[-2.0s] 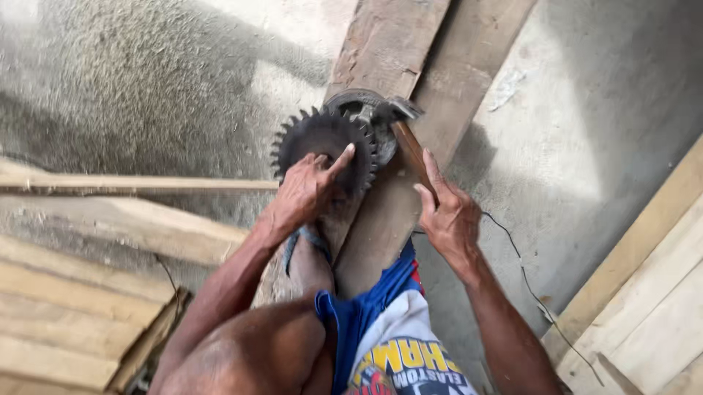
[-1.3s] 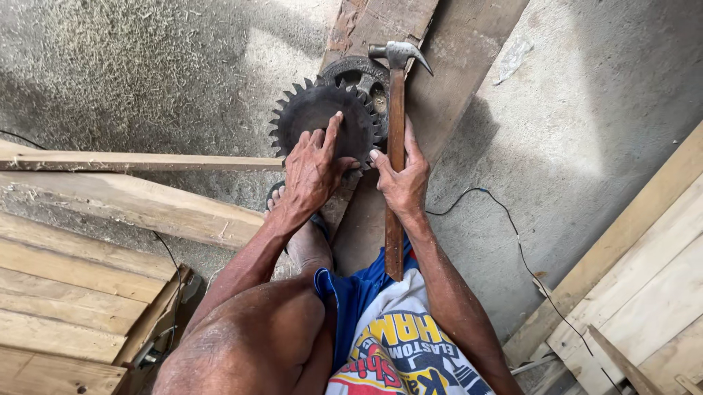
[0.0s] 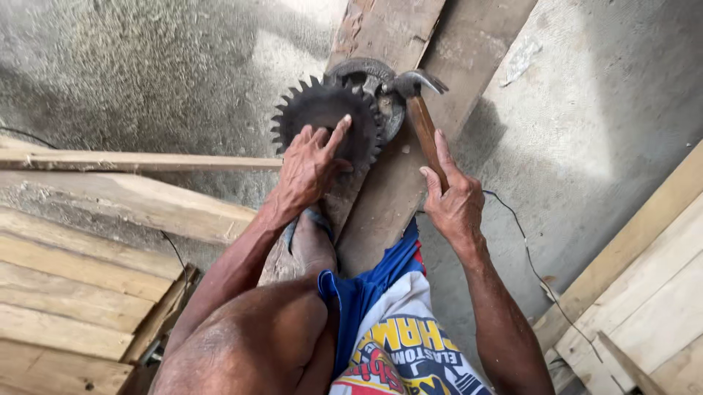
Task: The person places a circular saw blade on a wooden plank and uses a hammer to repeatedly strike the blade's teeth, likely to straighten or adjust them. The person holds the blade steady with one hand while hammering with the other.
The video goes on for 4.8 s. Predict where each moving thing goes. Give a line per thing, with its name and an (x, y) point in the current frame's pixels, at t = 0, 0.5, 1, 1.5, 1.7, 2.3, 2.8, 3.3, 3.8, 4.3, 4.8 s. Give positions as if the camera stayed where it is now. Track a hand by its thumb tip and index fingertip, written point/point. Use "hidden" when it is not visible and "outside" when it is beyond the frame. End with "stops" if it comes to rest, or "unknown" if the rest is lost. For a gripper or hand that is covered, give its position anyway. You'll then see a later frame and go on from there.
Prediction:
claw hammer with wooden handle: (431, 148) (435, 149) (430, 146) (429, 151) (431, 147) (404, 140) (408, 153) (434, 142) (439, 163) (437, 145) (437, 151)
right hand: (424, 172)/(441, 129) (426, 175)/(445, 134) (422, 172)/(439, 126) (424, 176)/(436, 129) (426, 172)/(441, 129) (378, 141)/(408, 101) (382, 151)/(410, 114) (420, 165)/(445, 126) (428, 180)/(437, 135) (433, 169)/(447, 123) (429, 176)/(448, 135)

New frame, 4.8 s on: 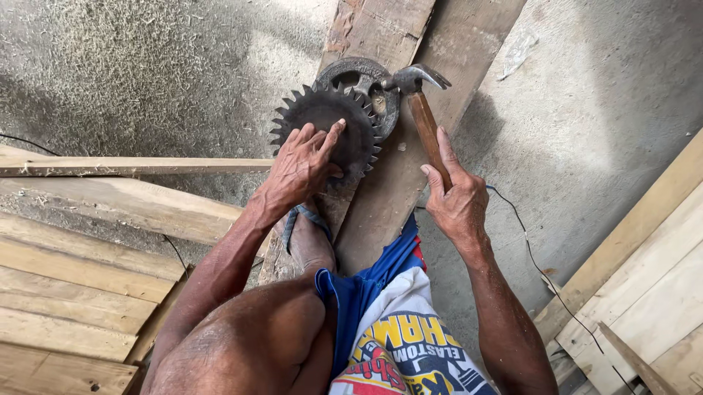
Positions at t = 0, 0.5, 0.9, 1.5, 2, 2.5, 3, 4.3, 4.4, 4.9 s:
claw hammer with wooden handle: (432, 146) (426, 145) (434, 147) (400, 139) (409, 153) (428, 143) (433, 146) (427, 151) (433, 162) (422, 147)
left hand: (338, 174)/(340, 120) (336, 172)/(341, 119) (334, 172)/(341, 123) (344, 170)/(342, 119) (358, 167)/(339, 118) (350, 170)/(341, 117) (348, 172)/(341, 120) (345, 177)/(351, 127) (345, 178)/(350, 127) (330, 157)/(361, 120)
right hand: (425, 171)/(442, 129) (419, 173)/(436, 130) (422, 168)/(442, 127) (373, 141)/(404, 99) (388, 156)/(416, 116) (419, 170)/(441, 131) (422, 175)/(440, 134) (420, 177)/(434, 131) (422, 176)/(430, 131) (407, 152)/(421, 109)

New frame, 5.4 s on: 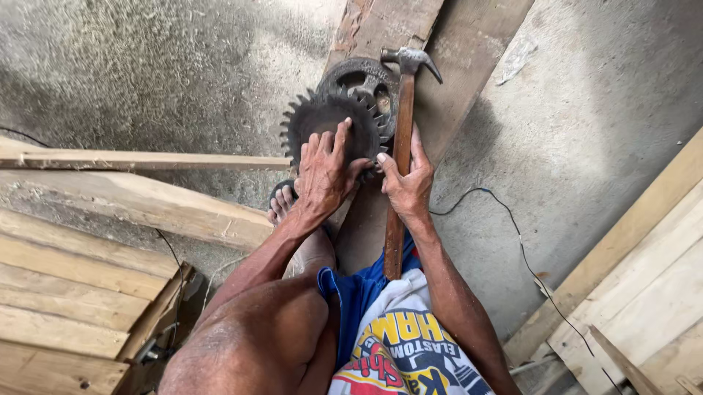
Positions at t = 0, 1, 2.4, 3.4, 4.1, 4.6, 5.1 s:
claw hammer with wooden handle: (402, 151) (423, 150) (406, 151) (429, 146) (406, 148) (406, 156) (424, 149)
left hand: (367, 164)/(344, 119) (353, 172)/(346, 126) (347, 176)/(352, 125) (344, 174)/(350, 124) (355, 167)/(347, 121) (360, 166)/(347, 123) (363, 170)/(348, 124)
right hand: (380, 151)/(410, 112) (414, 177)/(433, 135) (382, 150)/(412, 108) (422, 173)/(437, 133) (380, 144)/(406, 110) (385, 152)/(413, 117) (417, 175)/(435, 132)

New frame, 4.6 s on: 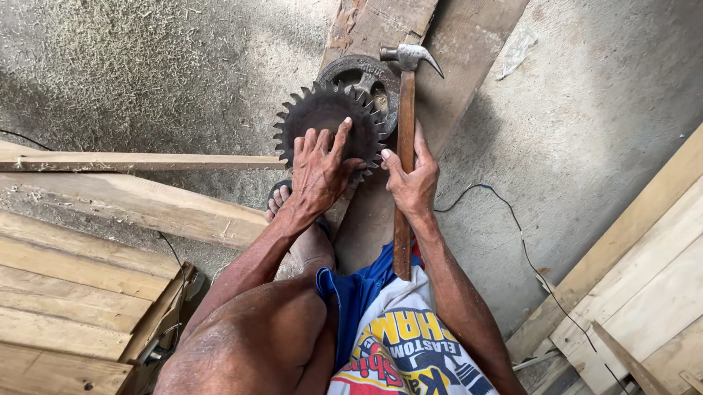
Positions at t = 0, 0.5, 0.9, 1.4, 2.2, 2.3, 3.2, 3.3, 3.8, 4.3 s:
dark circular saw blade: (330, 134) (329, 134) (328, 135) (326, 136) (322, 138) (322, 136) (231, 117) (215, 124) (117, 253) (98, 298)
claw hammer with wooden handle: (405, 151) (423, 144) (423, 153) (434, 146) (428, 159) (430, 147) (406, 63) (406, 59) (396, 86) (396, 86)
left hand: (360, 162)/(346, 119) (362, 166)/(347, 120) (361, 167)/(348, 121) (356, 170)/(344, 124) (340, 166)/(349, 117) (346, 170)/(350, 119) (262, 155)/(207, 94) (252, 156)/(190, 103) (178, 263)/(64, 243) outside
right hand: (385, 148)/(412, 112) (417, 170)/(434, 127) (417, 175)/(429, 129) (426, 174)/(446, 127) (421, 174)/(432, 133) (418, 153)/(436, 113) (395, 61)/(415, 22) (397, 60)/(420, 18) (178, 363)/(107, 332) (87, 259)/(68, 257)

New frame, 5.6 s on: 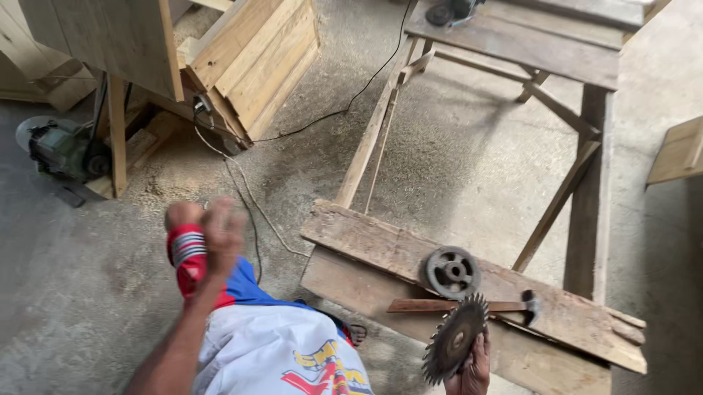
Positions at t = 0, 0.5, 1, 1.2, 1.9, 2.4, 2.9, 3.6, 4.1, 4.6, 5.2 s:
dark circular saw blade: (457, 340) (294, 209) (188, 163) (187, 157) (254, 82) (294, 35) outside outside outside outside outside
left hand: (242, 210)/(235, 197) (238, 209)/(276, 198) (176, 169)/(193, 150) (176, 164)/(194, 149) (221, 76)/(224, 69) (270, 22)/(276, 20) outside outside outside unknown
right hand: (481, 331)/(480, 312) (318, 191)/(323, 175) (190, 139)/(199, 128) (190, 126)/(195, 117) (288, 77)/(296, 70) (322, 28)/(329, 25) outside outside outside outside outside

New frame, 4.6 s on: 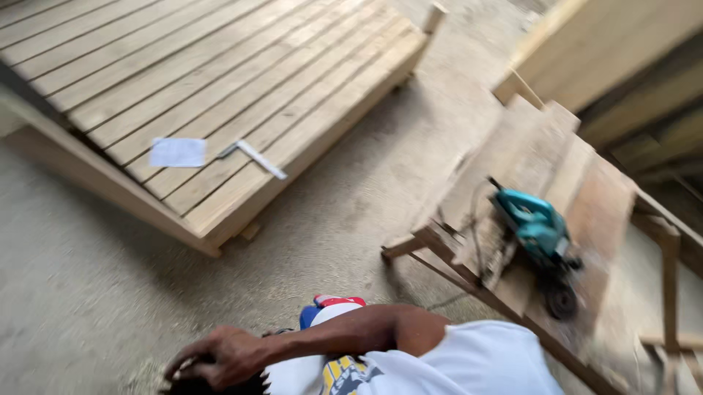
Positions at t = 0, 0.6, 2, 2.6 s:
dark circular saw blade: (220, 385) outside outside outside
right hand: (200, 365)/(175, 365) outside outside outside

